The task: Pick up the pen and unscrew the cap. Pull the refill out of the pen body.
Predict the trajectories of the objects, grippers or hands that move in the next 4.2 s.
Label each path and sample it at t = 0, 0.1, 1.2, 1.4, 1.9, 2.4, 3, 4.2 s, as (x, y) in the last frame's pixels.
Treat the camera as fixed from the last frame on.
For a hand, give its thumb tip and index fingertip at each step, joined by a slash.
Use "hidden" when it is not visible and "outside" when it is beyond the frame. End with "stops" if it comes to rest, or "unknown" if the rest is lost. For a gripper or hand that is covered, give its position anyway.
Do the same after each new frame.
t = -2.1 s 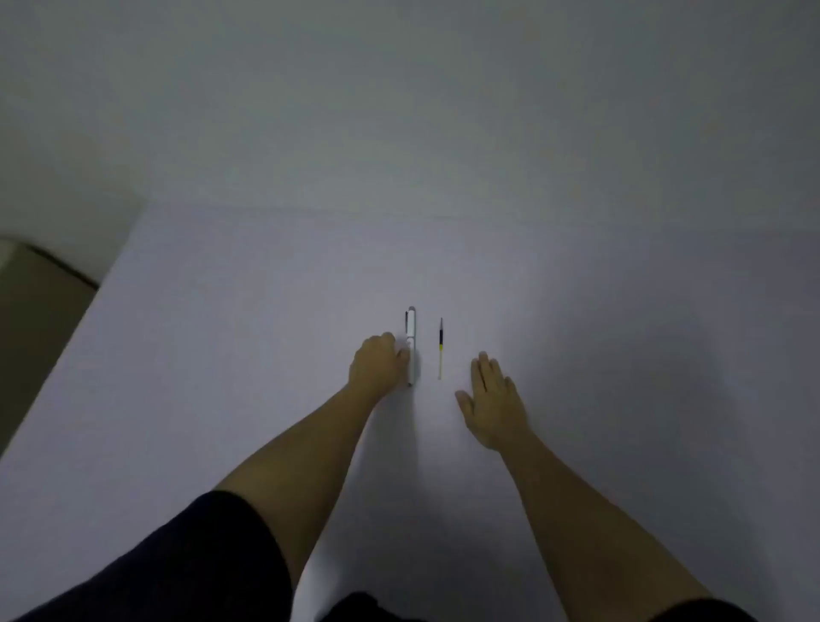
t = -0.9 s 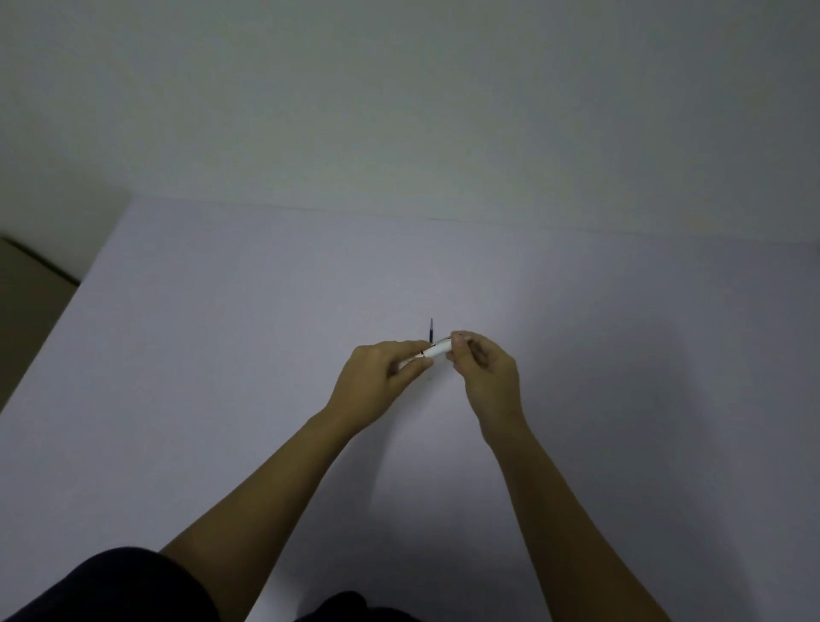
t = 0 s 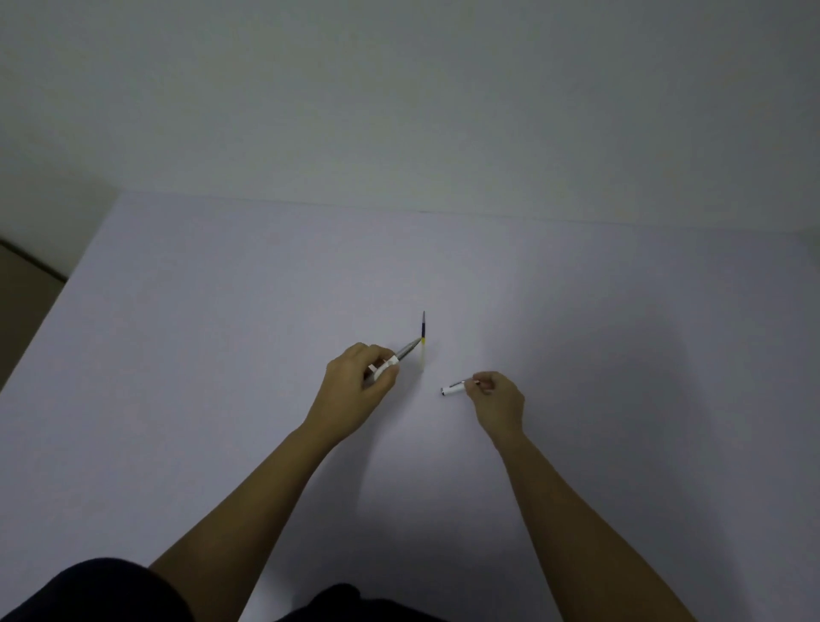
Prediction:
white pen barrel: (382, 368) (382, 370) (413, 378) (415, 376) (417, 387) (413, 389) (407, 395) (406, 387)
silver pen tip section: (407, 349) (408, 349) (443, 375) (446, 379) (452, 392) (446, 395) (448, 398) (447, 388)
left hand: (393, 363)/(397, 365) (393, 366)/(397, 366) (413, 376)/(412, 391) (418, 381)/(418, 376) (419, 390)/(402, 395) (417, 394)/(398, 399) (412, 400)/(395, 406) (413, 391)/(413, 401)
right hand: (470, 382)/(474, 382) (469, 381)/(474, 383) (445, 381)/(443, 366) (444, 372)/(438, 377) (449, 371)/(446, 398) (448, 379)/(448, 392) (454, 380)/(446, 389) (449, 374)/(456, 372)

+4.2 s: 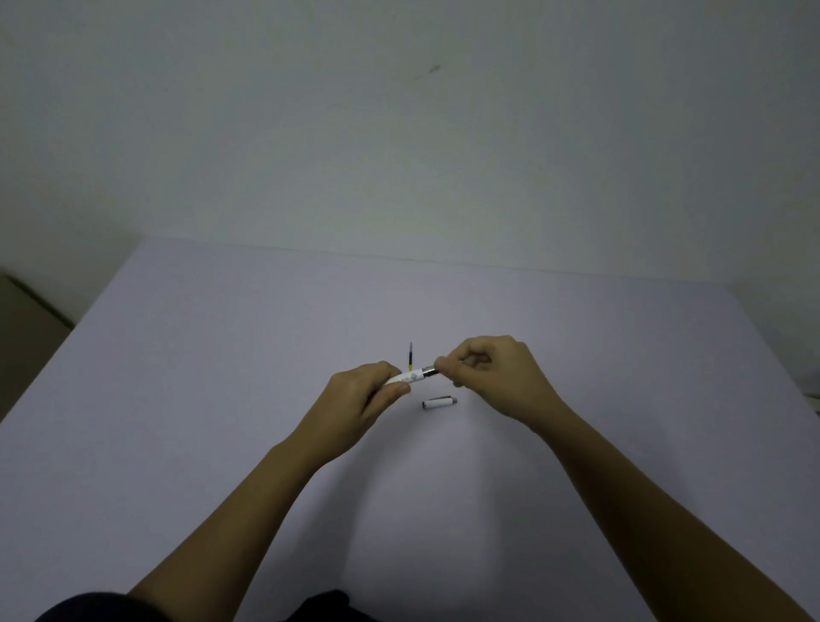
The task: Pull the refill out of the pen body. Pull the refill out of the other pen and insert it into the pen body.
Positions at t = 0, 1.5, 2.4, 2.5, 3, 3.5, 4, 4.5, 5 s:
white pen barrel: (398, 380) (389, 370) (388, 367) (390, 368) (389, 373) (381, 355) (378, 352) (371, 360) (385, 349)
silver pen tip section: (432, 371) (448, 411) (443, 400) stops
white refill with black tip: hidden (398, 342) (396, 340) (399, 344) (437, 327) (426, 365) stops
clear refill with black and yellow band: (410, 364) (410, 364) (410, 364) (410, 364) (410, 364) (410, 364) (409, 366) (410, 317) (416, 311)
left hand: (405, 382)/(404, 391) (394, 372)/(391, 378) (394, 370)/(390, 375) (397, 372)/(394, 374) (397, 373)/(389, 383) (388, 356)/(383, 365) (383, 353)/(378, 362) (379, 359)/(375, 356) (388, 348)/(387, 344)
right hand: (433, 365)/(439, 364) (451, 409)/(451, 409) (446, 369)/(443, 370) (422, 350)/(415, 346) (441, 317)/(443, 317) (425, 352)/(434, 355) (408, 353)/(416, 350) (416, 307)/(417, 302) (426, 300)/(426, 295)

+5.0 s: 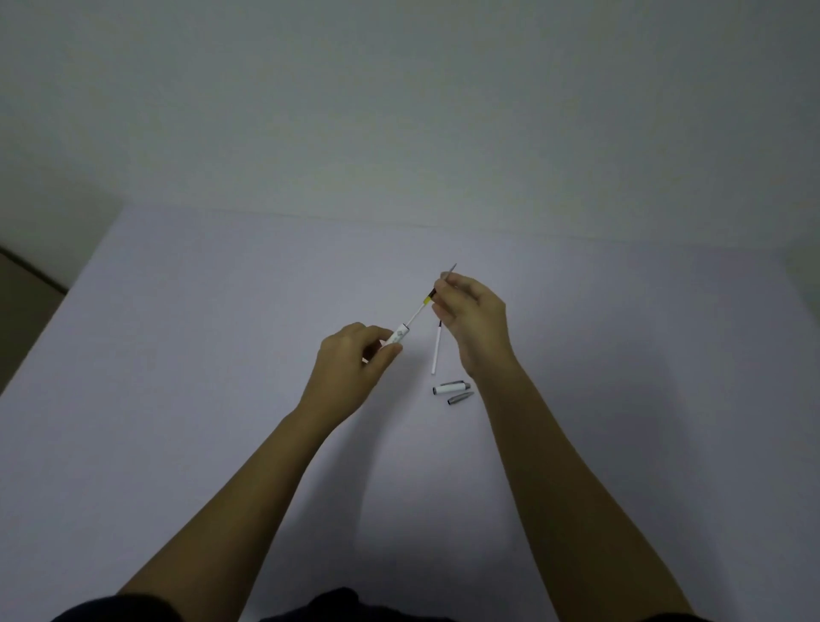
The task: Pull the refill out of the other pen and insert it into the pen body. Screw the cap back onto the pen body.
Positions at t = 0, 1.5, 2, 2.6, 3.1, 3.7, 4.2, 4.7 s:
white pen barrel: (391, 341) (387, 334) (391, 350) (399, 365) (397, 364) (400, 357) (401, 363) (394, 363)
silver pen tip section: (460, 398) (457, 400) (469, 418) (477, 324) (475, 327) (445, 345) (446, 363) (443, 369)
clear refill with black and yellow band: (427, 300) (413, 307) (416, 326) (430, 349) (428, 350) hidden hidden hidden
left hand: (394, 340)/(393, 335) (384, 338)/(386, 335) (386, 357)/(389, 356) (394, 370)/(400, 365) (393, 369)/(398, 362) (392, 363)/(402, 355) (390, 364)/(404, 368) (386, 366)/(397, 366)
right hand: (438, 285)/(438, 279) (457, 394)/(473, 402) (469, 404)/(474, 401) (489, 320)/(489, 313) (488, 320)/(489, 312) (457, 338)/(457, 329) (463, 353)/(457, 344) (460, 355)/(454, 347)

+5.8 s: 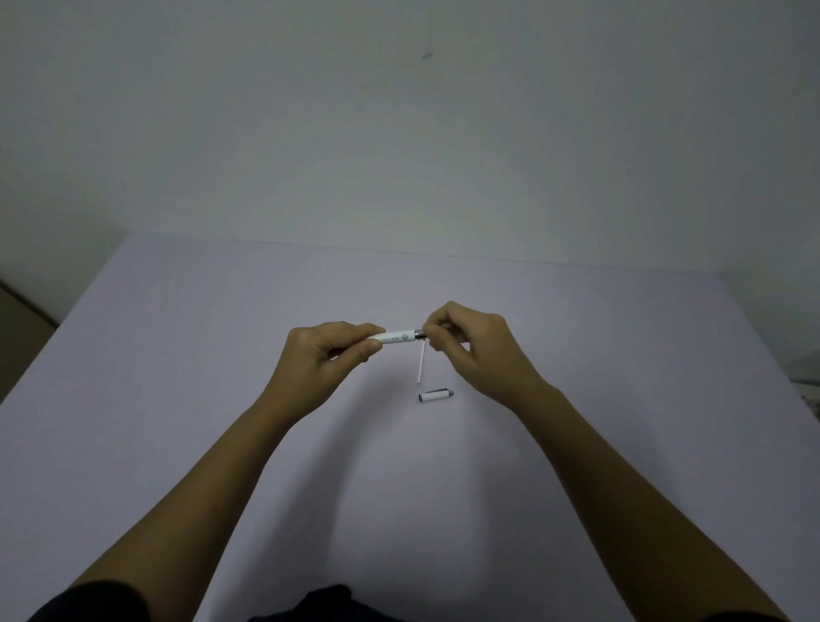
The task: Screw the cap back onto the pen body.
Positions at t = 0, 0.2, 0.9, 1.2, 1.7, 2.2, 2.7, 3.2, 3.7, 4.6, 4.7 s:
white pen barrel: (387, 337) (386, 335) (389, 340) (389, 337) (389, 337) (391, 339) (381, 339) (375, 336) (369, 346) (376, 349) (379, 357)
white pen cap with clip: (436, 395) (436, 395) (436, 395) (436, 395) (436, 395) (436, 395) (436, 395) (438, 393) (444, 331) (414, 333) (412, 336)
left hand: (374, 343)/(385, 329) (372, 340)/(383, 328) (378, 344)/(392, 334) (376, 340)/(389, 327) (376, 341)/(387, 325) (377, 347)/(385, 328) (371, 345)/(380, 328) (366, 342)/(374, 326) (363, 350)/(372, 339) (370, 352)/(375, 350) (375, 360)/(374, 362)
right hand: (427, 327)/(424, 327) (425, 332)/(425, 319) (430, 325)/(432, 334) (426, 326)/(436, 333) (425, 327)/(436, 325) (425, 312)/(435, 336) (456, 358)/(449, 351) (444, 397)/(446, 390) (458, 336)/(453, 320) (427, 327)/(419, 321) (424, 328)/(415, 317)

